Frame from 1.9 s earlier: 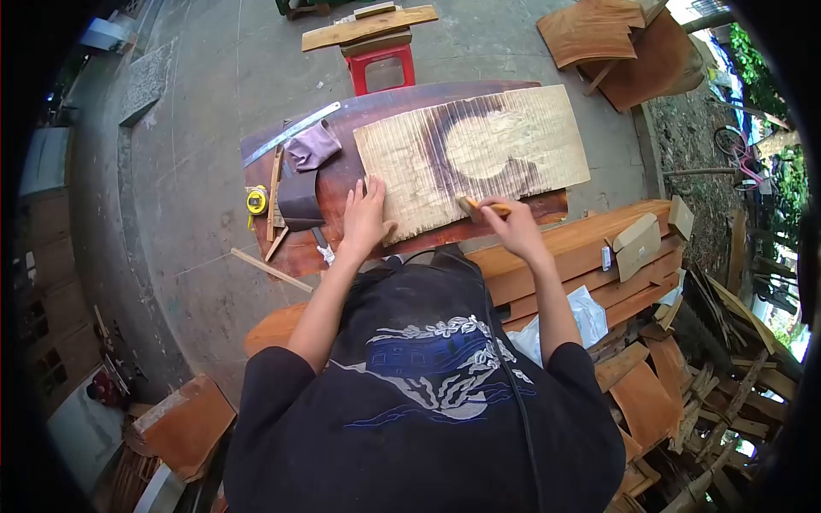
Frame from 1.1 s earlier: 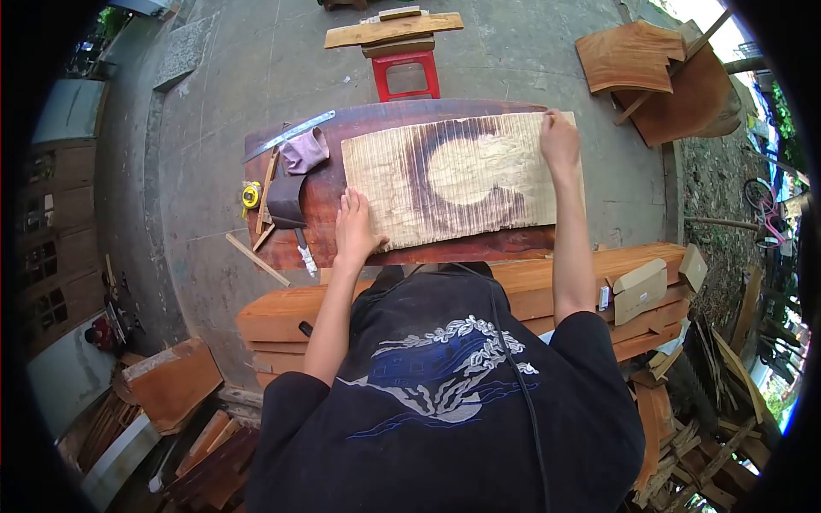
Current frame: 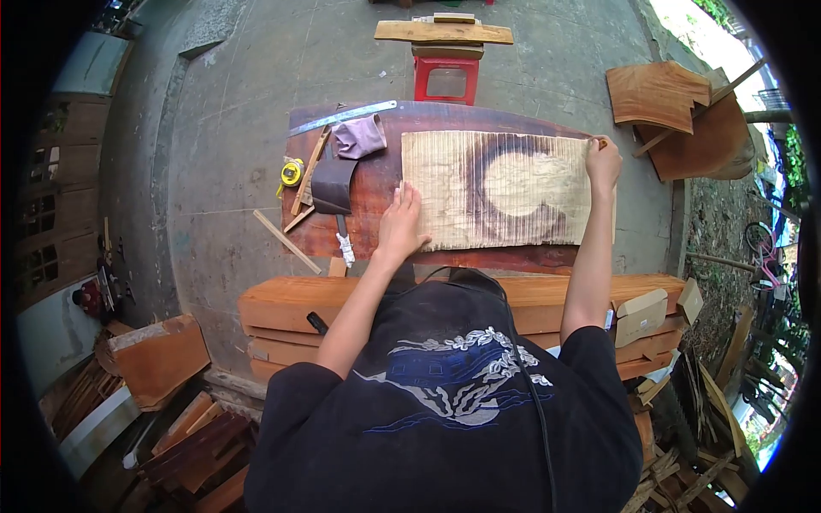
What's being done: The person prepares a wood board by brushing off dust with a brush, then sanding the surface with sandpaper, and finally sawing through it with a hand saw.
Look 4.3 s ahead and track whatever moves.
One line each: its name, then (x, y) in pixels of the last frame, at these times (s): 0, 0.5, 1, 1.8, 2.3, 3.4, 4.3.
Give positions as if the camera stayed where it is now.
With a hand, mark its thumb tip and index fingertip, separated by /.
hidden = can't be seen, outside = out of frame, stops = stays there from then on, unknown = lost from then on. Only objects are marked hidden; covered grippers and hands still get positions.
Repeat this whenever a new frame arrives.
paintbrush with orange handle: (599, 144) (531, 140) (518, 197) (518, 244) (547, 219) (433, 190) (389, 224)
left hand: (427, 239)/(414, 190) (418, 236)/(413, 192) (411, 244)/(414, 193) (410, 244)/(414, 192) (433, 244)/(416, 190) (437, 244)/(417, 190) (396, 245)/(376, 212)
right hand: (586, 134)/(585, 134) (542, 135)/(537, 134) (523, 194)/(520, 190) (514, 251)/(513, 246) (548, 217)/(542, 211) (426, 195)/(425, 188) (411, 212)/(409, 209)

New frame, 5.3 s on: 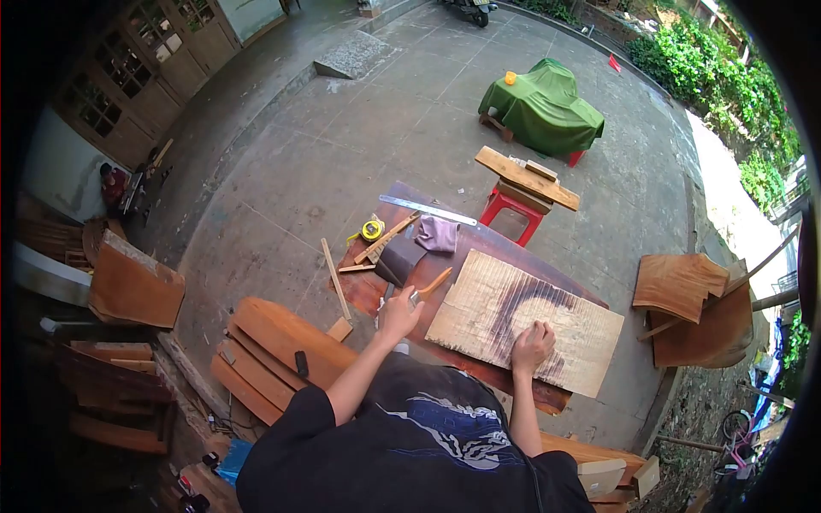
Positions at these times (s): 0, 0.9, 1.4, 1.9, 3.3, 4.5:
dark sandpaper sheet: (400, 258) (400, 258) (400, 258) (400, 251) (489, 333) (493, 328)
left hand: (423, 304)/(413, 288) (430, 303)/(416, 279) (427, 300)/(410, 271) (415, 276)/(390, 254) (485, 316)/(494, 312) (482, 311)/(494, 297)
right hand: (530, 331)/(538, 324) (531, 330)/(543, 319) (531, 330)/(543, 319) (530, 329)/(543, 319) (501, 339)/(504, 317) (502, 322)/(496, 302)

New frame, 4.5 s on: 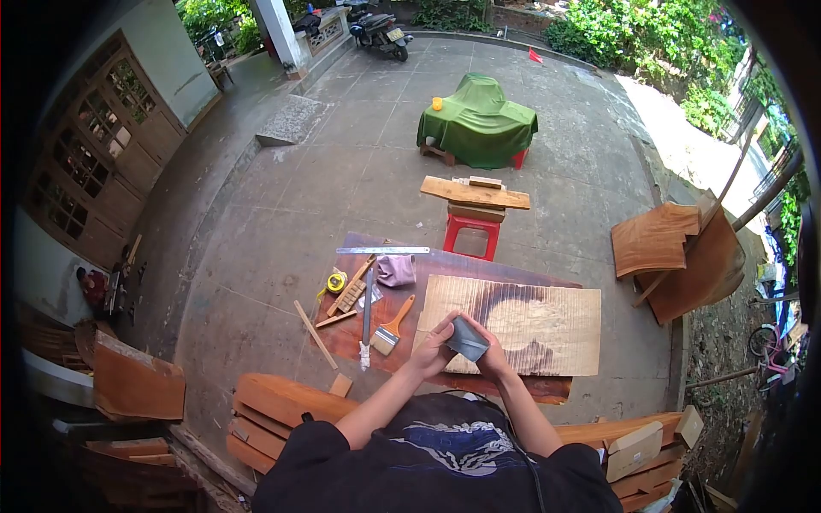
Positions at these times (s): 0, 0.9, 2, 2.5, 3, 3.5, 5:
dark sandpaper sheet: (467, 340) (475, 344) (568, 314) (574, 303) (504, 293) (456, 297) (567, 297)
left hand: (448, 327)/(457, 310) (443, 330)/(451, 334) (438, 367)/(435, 334) (437, 365)/(435, 334) (436, 364)/(435, 333) stops
right hand: (471, 331)/(461, 315) (475, 360)/(458, 337) (552, 316)/(565, 297) (563, 313)/(567, 290) (507, 311)/(493, 287) (460, 319)/(446, 292) (554, 304)/(564, 286)

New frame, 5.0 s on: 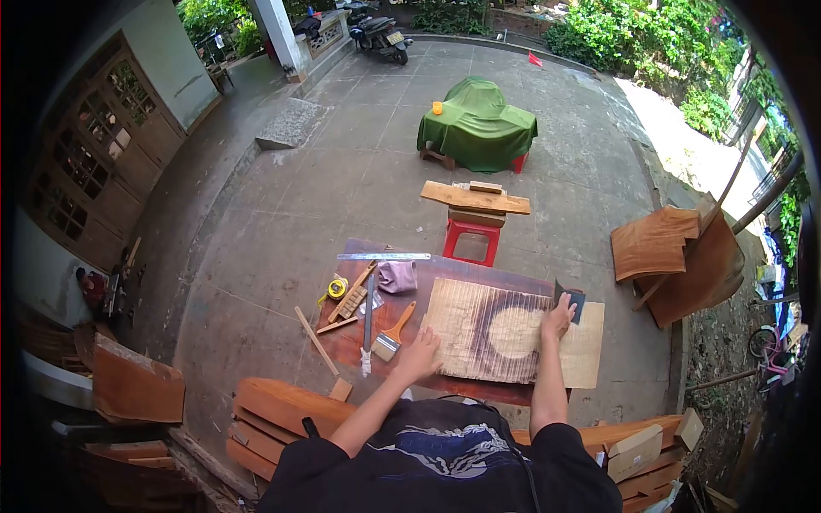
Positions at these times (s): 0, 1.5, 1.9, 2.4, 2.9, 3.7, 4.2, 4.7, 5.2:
dark sandpaper sheet: (568, 303) (586, 318) (454, 323) (455, 300) (520, 314) (575, 329) (518, 342) (528, 343) (514, 342)
right hand: (555, 310)/(565, 292) (575, 323)/(582, 308) (461, 338)/(453, 318) (461, 315)/(449, 297) (523, 332)/(516, 313) (566, 334)/(570, 328) (508, 355)/(506, 335) (517, 353)/(521, 336) (500, 355)/(498, 326)

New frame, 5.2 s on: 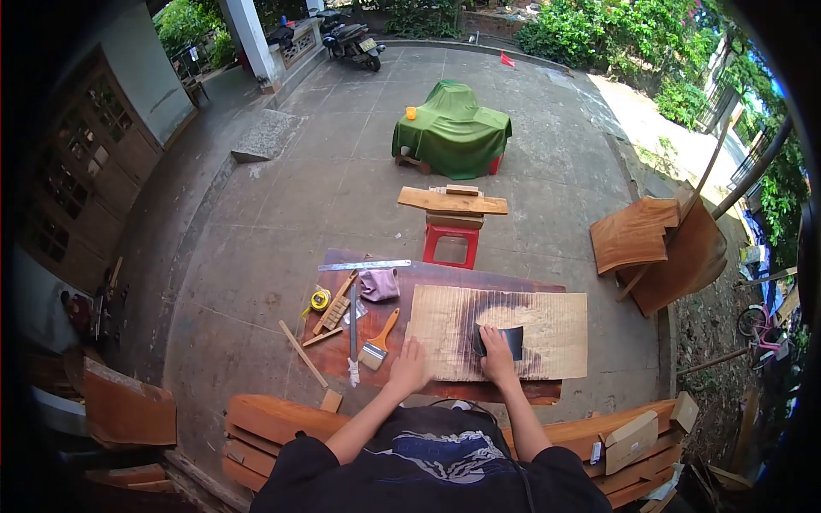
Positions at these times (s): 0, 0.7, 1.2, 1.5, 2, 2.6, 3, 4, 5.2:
dark sandpaper sheet: (500, 342) (498, 343) (497, 344) (497, 344) (515, 339) (547, 338) (490, 344) (564, 370) (479, 355)
right hand: (488, 356)/(483, 328) (484, 357)/(482, 329) (483, 358)/(482, 329) (483, 358)/(482, 329) (512, 361)/(501, 337) (533, 357)/(533, 335) (482, 367)/(476, 340) (547, 377)/(560, 359) (466, 373)/(471, 351)

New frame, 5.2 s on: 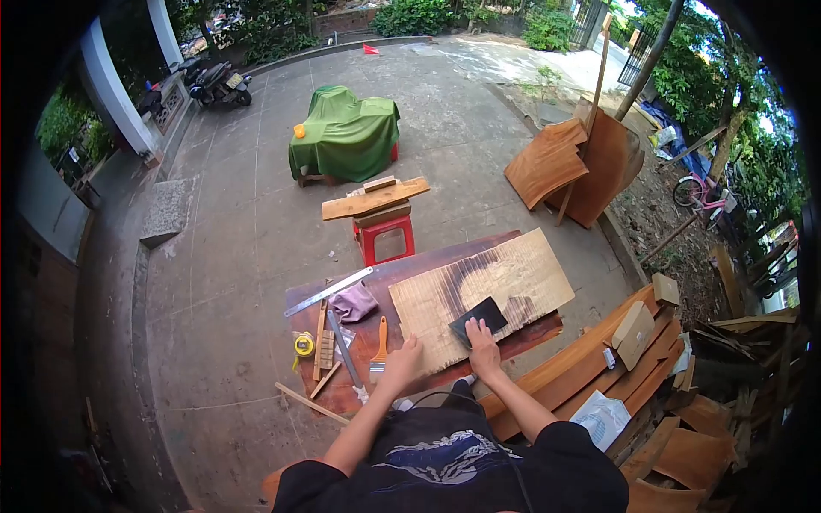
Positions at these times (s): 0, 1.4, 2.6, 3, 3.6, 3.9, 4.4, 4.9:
dark sandpaper sheet: (478, 322) (456, 331) (517, 270) (474, 280) (470, 274) (518, 243) (544, 259) (554, 268)
left hand: (423, 377)/(417, 342) (424, 377)/(419, 343) (424, 376)/(412, 341) (435, 374)/(418, 341) (442, 369)/(418, 343) (442, 368)/(419, 342) (443, 367)/(418, 342) (431, 371)/(416, 343)
right hand: (476, 343)/(470, 322) (464, 351)/(447, 336) (514, 286)/(507, 271) (487, 296)/(471, 283) (479, 290)/(466, 279) (515, 256)/(511, 242) (539, 270)/(538, 256) (548, 281)/(545, 267)

